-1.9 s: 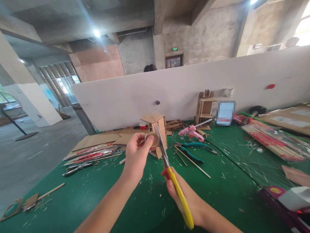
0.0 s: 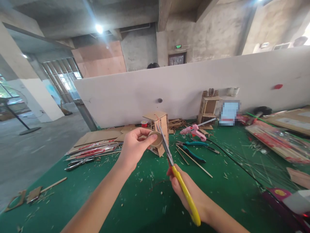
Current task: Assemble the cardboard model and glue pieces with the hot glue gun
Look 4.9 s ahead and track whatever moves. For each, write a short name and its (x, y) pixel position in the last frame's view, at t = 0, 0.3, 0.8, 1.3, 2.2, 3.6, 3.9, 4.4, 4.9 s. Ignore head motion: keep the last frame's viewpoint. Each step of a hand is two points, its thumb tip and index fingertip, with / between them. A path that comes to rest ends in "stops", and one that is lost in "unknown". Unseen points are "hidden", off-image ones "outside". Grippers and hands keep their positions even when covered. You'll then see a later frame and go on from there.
left hand: (158, 135)/(153, 135) (160, 135)/(155, 137) (158, 135)/(153, 137) (155, 136)/(150, 138) (159, 135)/(156, 141) (157, 136)/(155, 141) (158, 136)/(155, 141) (159, 137)/(155, 143) (160, 137)/(158, 143)

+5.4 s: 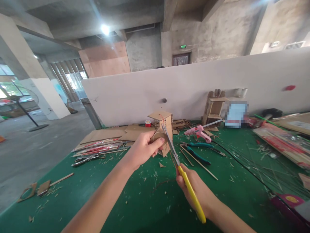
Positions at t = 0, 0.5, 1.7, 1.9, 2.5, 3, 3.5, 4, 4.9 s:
left hand: (166, 139)/(161, 146) (167, 142)/(163, 149) (168, 137)/(164, 142) (168, 138)/(163, 143) (166, 135)/(161, 140) (168, 135)/(163, 141) (168, 136)/(164, 144) (169, 138)/(164, 147) (167, 136)/(166, 142)

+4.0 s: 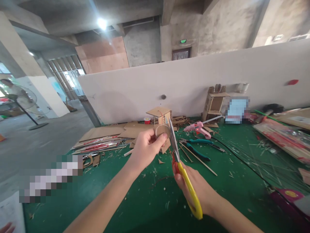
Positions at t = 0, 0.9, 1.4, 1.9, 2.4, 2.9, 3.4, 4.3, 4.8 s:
left hand: (167, 134)/(163, 144) (165, 132)/(164, 138) (165, 132)/(163, 139) (167, 132)/(165, 141) (165, 132)/(161, 138) stops
right hand: (174, 172)/(176, 179) (176, 177)/(171, 173) (176, 177)/(170, 172) (175, 171)/(173, 178) (174, 179)/(168, 170) (175, 174)/(170, 175) (173, 170)/(176, 182) (176, 178)/(170, 172) (176, 176)/(170, 172)

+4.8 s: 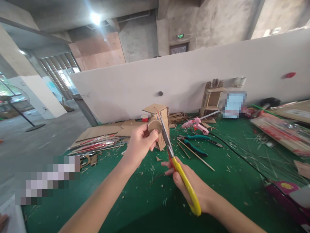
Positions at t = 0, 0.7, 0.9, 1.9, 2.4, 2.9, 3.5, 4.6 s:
right hand: (172, 173)/(166, 169) (169, 165)/(175, 177) (170, 166)/(172, 176) (171, 174)/(166, 168) (171, 171)/(166, 168) (170, 167)/(173, 177) (171, 172)/(166, 166) (172, 175)/(164, 163)

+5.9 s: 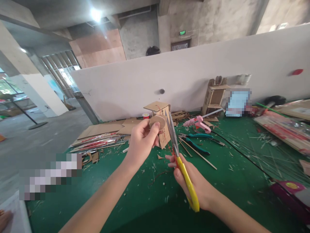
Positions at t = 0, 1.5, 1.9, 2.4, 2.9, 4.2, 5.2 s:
small cardboard disc: (157, 123) (162, 127) (161, 127) (158, 123) (159, 124) stops
left hand: (160, 122)/(158, 131) (165, 127)/(164, 135) (164, 127)/(164, 133) (162, 124)/(159, 130) (164, 125)/(160, 131) (165, 125)/(162, 134) (163, 128)/(161, 133)
right hand: (173, 170)/(170, 164) (172, 165)/(175, 170) (174, 160)/(181, 174) (174, 173)/(168, 168) (175, 174)/(168, 167) (176, 161)/(181, 175) (174, 169)/(167, 168)

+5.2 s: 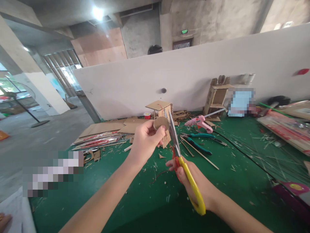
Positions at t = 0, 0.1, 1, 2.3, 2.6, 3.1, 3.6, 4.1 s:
right hand: (176, 168)/(169, 167) (175, 168)/(169, 167) (175, 173)/(169, 166) (174, 166)/(172, 172) (175, 163)/(181, 176) (174, 169)/(172, 172) stops

